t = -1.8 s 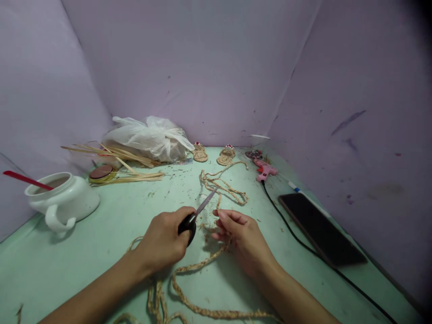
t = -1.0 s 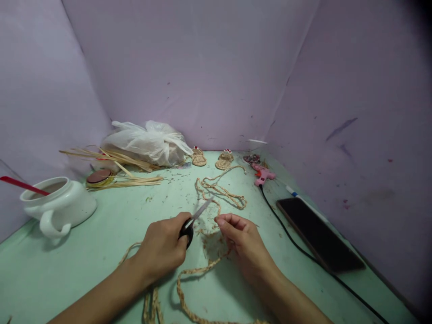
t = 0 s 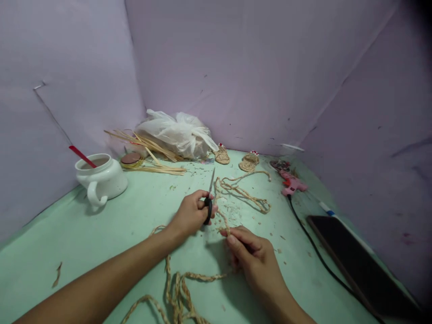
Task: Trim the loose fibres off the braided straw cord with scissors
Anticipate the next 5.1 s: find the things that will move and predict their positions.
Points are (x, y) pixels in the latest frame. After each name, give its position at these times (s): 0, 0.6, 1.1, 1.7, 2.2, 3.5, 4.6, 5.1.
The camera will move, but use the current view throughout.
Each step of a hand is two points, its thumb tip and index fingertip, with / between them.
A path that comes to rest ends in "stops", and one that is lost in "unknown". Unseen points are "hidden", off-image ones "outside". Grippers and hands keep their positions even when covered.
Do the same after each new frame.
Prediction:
black-handled scissors: (209, 197) (225, 224) (221, 222) (223, 226) (222, 219) (226, 226) (224, 224) (221, 221)
braided straw cord: (225, 232) (242, 231) (243, 231) (245, 229) (232, 232) (235, 235) (243, 230) (247, 226)
left hand: (218, 209)/(214, 203) (207, 239)/(224, 212) (205, 233)/(223, 212) (205, 237)/(227, 228) (238, 242)/(227, 220) (237, 250)/(232, 231) (206, 237)/(224, 214) (206, 231)/(222, 225)
right hand: (228, 236)/(220, 235) (239, 228)/(235, 222) (243, 228)/(237, 223) (243, 225)/(242, 226) (231, 238)/(229, 233) (244, 225)/(239, 220) (241, 229)/(240, 224) (243, 226)/(243, 224)

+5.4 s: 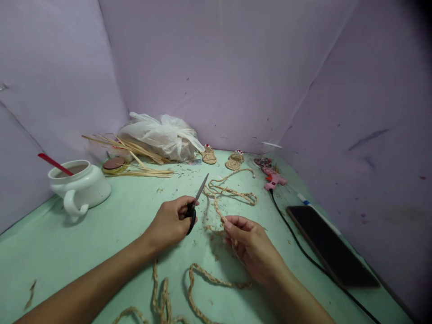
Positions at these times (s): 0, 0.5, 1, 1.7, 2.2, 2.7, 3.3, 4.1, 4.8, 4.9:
black-handled scissors: (194, 202) (199, 209) (204, 222) (201, 213) (201, 215) (199, 218) (194, 207) (188, 204) stops
braided straw cord: (226, 225) (228, 223) (226, 223) (225, 224) (227, 226) (227, 223) (225, 229) (207, 241) (197, 254) (196, 254)
left hand: (197, 218)/(199, 208) (193, 225)/(202, 214) (189, 232)/(207, 217) (190, 228)/(204, 210) (185, 226)/(199, 208) (179, 228)/(200, 214) (197, 223)/(199, 212) (202, 213)/(196, 204) stops
right hand: (223, 221)/(224, 222) (222, 222)/(219, 218) (222, 222)/(219, 221) (226, 224)/(222, 215) (224, 225)/(223, 216) (225, 223)/(225, 217) (220, 222)/(218, 220) (203, 240)/(204, 244) (195, 264)/(199, 259) (197, 258)/(197, 253)

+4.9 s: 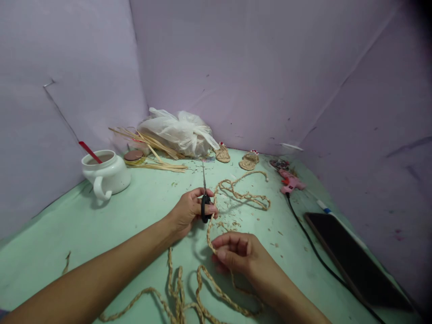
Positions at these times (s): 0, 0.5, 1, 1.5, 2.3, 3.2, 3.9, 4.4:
black-handled scissors: (205, 196) (203, 192) (216, 209) (223, 219) (220, 222) (208, 198) (203, 189) (170, 171)
braided straw cord: (212, 248) (225, 230) (243, 228) (241, 231) (242, 229) (236, 226) (229, 233) (221, 228)
left hand: (218, 209)/(211, 196) (218, 212)/(210, 194) (212, 223)/(219, 209) (208, 231)/(223, 208) (204, 228)/(222, 224) (216, 214)/(213, 199) (199, 200)/(203, 189) (180, 178)/(174, 173)
right hand: (214, 251)/(213, 246) (223, 236)/(219, 237) (240, 217)/(239, 220) (236, 224)/(232, 220) (238, 222)/(237, 226) (233, 227)/(231, 206) (237, 248)/(220, 224) (230, 245)/(217, 228)

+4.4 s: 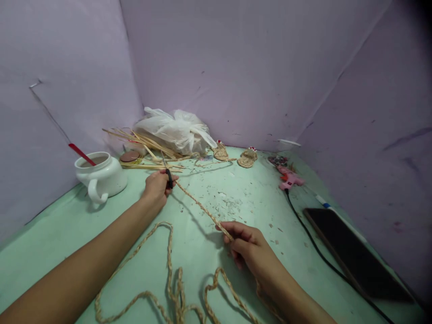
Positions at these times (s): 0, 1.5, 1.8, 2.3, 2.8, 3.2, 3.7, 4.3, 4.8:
black-handled scissors: (167, 172) (217, 211) (219, 215) (215, 217) (206, 193) (214, 207) (216, 208) (218, 217) (217, 218)
braided straw cord: (220, 228) (241, 226) (239, 227) (239, 228) (240, 229) (241, 227) (240, 220) (244, 224) (246, 227)
left hand: (178, 178)/(171, 173) (204, 226)/(217, 206) (204, 230)/(219, 206) (197, 229)/(219, 215) (205, 212)/(212, 202) (208, 220)/(220, 210) (205, 223)/(218, 207) (205, 232)/(218, 210) (200, 229)/(216, 214)
right hand: (229, 244)/(216, 228) (236, 221)/(233, 212) (235, 223)/(229, 215) (234, 224)/(229, 220) (237, 227)/(234, 218) (239, 222)/(232, 217) (238, 216)/(234, 216) (238, 217)/(241, 227) (241, 217)/(241, 228)

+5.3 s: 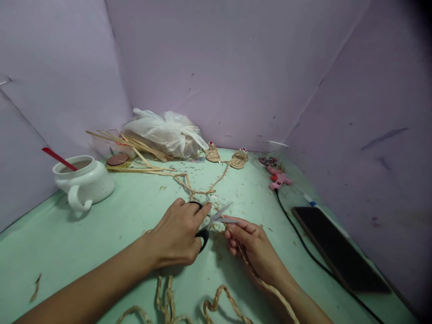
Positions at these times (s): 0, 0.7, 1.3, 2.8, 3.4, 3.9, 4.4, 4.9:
black-handled scissors: (211, 221) (209, 222) (210, 218) (208, 220) (196, 196) (197, 198) (208, 216) (210, 218)
left hand: (196, 237)/(212, 208) (192, 232)/(207, 223) (194, 235)/(210, 209) (191, 233)/(209, 215) (196, 213)/(201, 202) (198, 214)/(201, 199) (195, 232)/(209, 206) (195, 236)/(212, 213)
right hand: (225, 225)/(220, 221) (228, 223)/(228, 228) (228, 221)/(225, 220) (228, 221)/(228, 226) (232, 215)/(227, 215) (226, 228)/(222, 219) (231, 226)/(229, 216) (227, 229)/(227, 220)

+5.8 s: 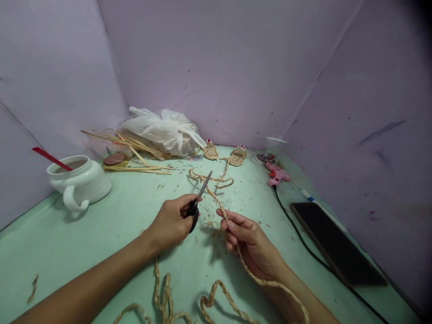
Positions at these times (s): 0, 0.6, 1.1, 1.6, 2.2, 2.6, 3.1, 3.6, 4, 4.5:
black-handled scissors: (198, 199) (210, 221) (204, 214) (202, 208) (187, 198) (198, 201) (190, 196) (189, 195) (206, 216) (199, 207)
braided straw cord: (228, 223) (235, 229) (235, 224) (235, 224) (217, 233) (210, 246) (212, 239) (214, 237) (231, 227) (231, 225)
left hand: (196, 217)/(202, 204) (190, 234)/(207, 210) (186, 228)/(206, 212) (187, 220)/(203, 204) (199, 204)/(194, 198) (209, 212)/(203, 201) (204, 207)/(195, 192) (202, 204)/(194, 193) (190, 232)/(205, 209) (187, 220)/(204, 208)
right hand: (225, 222)/(220, 212) (225, 222)/(235, 201) (227, 220)/(232, 201) (228, 219)/(231, 202) (216, 235)/(214, 226) (206, 255)/(206, 239) (206, 249)/(212, 242) (209, 243)/(215, 237) (224, 224)/(224, 216) (224, 224)/(223, 216)

